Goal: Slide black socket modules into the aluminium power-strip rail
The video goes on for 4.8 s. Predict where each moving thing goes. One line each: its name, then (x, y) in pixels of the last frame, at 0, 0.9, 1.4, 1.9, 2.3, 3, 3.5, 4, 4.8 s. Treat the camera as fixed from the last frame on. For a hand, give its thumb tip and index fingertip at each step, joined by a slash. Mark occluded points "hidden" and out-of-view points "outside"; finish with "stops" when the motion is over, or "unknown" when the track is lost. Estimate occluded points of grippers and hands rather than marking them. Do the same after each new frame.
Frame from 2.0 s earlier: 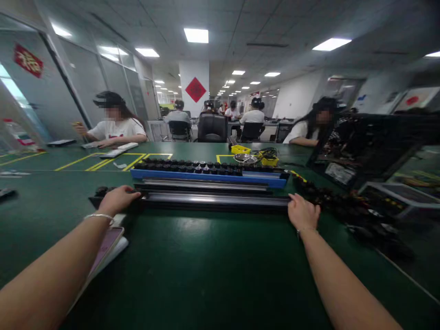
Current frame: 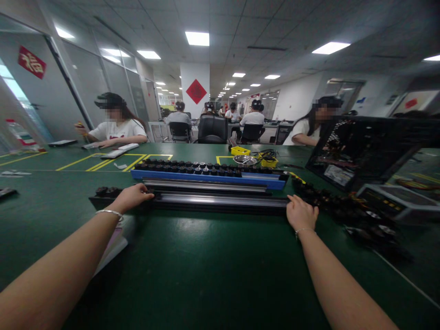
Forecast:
black socket module: (157, 195) (168, 195) (172, 196) (176, 196) (179, 196) (181, 196) (183, 196) (184, 196) (179, 199)
left hand: (154, 195)/(146, 194) (167, 196)/(160, 194) (171, 196)/(163, 195) (174, 197)/(167, 195) (177, 197)/(169, 195) (180, 197)/(172, 195) (181, 197)/(173, 195) (181, 198)/(174, 196) (177, 201)/(170, 198)

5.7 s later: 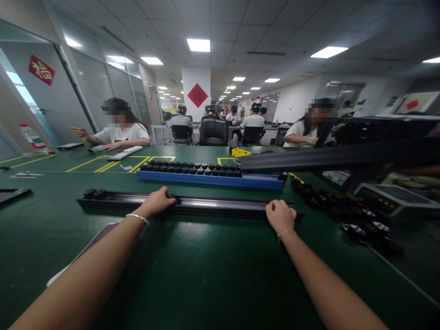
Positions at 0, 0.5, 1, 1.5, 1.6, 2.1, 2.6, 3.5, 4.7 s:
black socket module: (177, 199) (179, 199) (179, 198) (183, 198) (183, 197) (184, 198) (188, 198) (192, 198) (199, 198)
left hand: (175, 199)/(168, 198) (177, 198)/(171, 197) (181, 198)/(174, 198) (186, 198)/(179, 198) (187, 198)/(180, 198) (188, 198)/(181, 198) (191, 199)/(185, 198) (192, 202)/(188, 196) (194, 204)/(194, 200)
right hand: (271, 205)/(268, 208) (266, 201)/(267, 211) (262, 204)/(265, 211) (259, 205)/(262, 211) (258, 205)/(262, 211) (253, 208)/(261, 210) stops

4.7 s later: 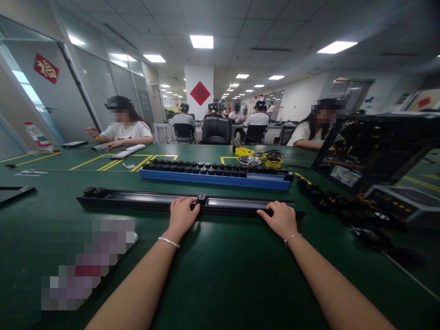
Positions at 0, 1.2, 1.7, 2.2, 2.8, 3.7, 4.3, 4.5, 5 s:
black socket module: (202, 199) (206, 200) (209, 200) (213, 200) (216, 200) (220, 200) (220, 200) (222, 200) (225, 200)
left hand: (198, 204)/(197, 201) (200, 207)/(201, 202) (203, 209)/(204, 203) (206, 211)/(208, 204) (210, 214)/(212, 204) (211, 214)/(215, 204) (212, 214)/(215, 204) (214, 215)/(217, 203) (216, 217)/(219, 202)

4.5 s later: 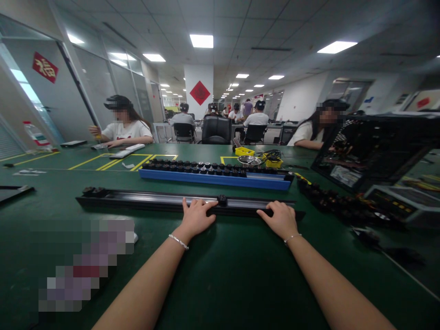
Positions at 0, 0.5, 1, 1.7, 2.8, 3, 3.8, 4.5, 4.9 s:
black socket module: (222, 200) (225, 200) (226, 200) (229, 201) (235, 201) (234, 201) (237, 200) (242, 200) (246, 200)
left hand: (214, 215)/(216, 203) (216, 217)/(219, 202) (221, 220)/(221, 202) (222, 222)/(224, 203) (225, 220)/(228, 202) (225, 220)/(228, 202) (224, 221)/(224, 201) (223, 221)/(224, 201) (227, 225)/(229, 204)
right hand: (259, 210)/(267, 213) (259, 210)/(267, 213) (259, 210)/(267, 213) (259, 210)/(267, 213) (252, 210)/(256, 207) (247, 208)/(249, 203) (232, 199)/(235, 198) (238, 199)/(240, 200) (241, 200)/(244, 201)

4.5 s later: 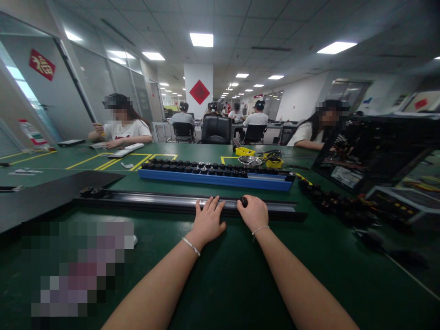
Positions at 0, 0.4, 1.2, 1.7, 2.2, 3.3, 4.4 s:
long black aluminium rail: (192, 204) (196, 204) (205, 205) (204, 205) (205, 205) (203, 205) hidden
black socket module: (244, 202) (248, 202) (257, 201) (258, 201) (265, 201) (274, 201) (284, 201)
right hand: (240, 200)/(242, 202) (243, 201)/(245, 202) (254, 202)/(255, 201) (255, 203)/(257, 201) (261, 203)/(262, 200) (270, 204)/(271, 200) (278, 204)/(280, 200)

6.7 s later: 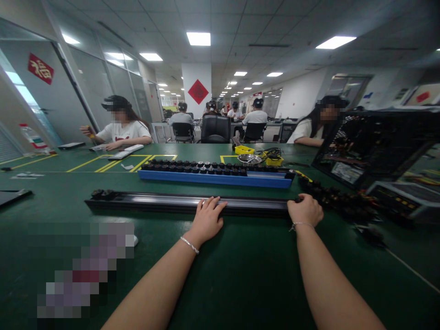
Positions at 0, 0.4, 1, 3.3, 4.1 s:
black socket module: (299, 200) (305, 201) (312, 201) hidden hidden
left hand: (220, 219)/(227, 203) (221, 219)/(227, 203) (220, 219)/(226, 204) (220, 208)/(220, 193) (113, 196)/(109, 197)
right hand: (293, 201)/(300, 197) (298, 202)/(304, 197) (304, 203)/(313, 197) (260, 197)/(255, 191) (235, 210)/(234, 203)

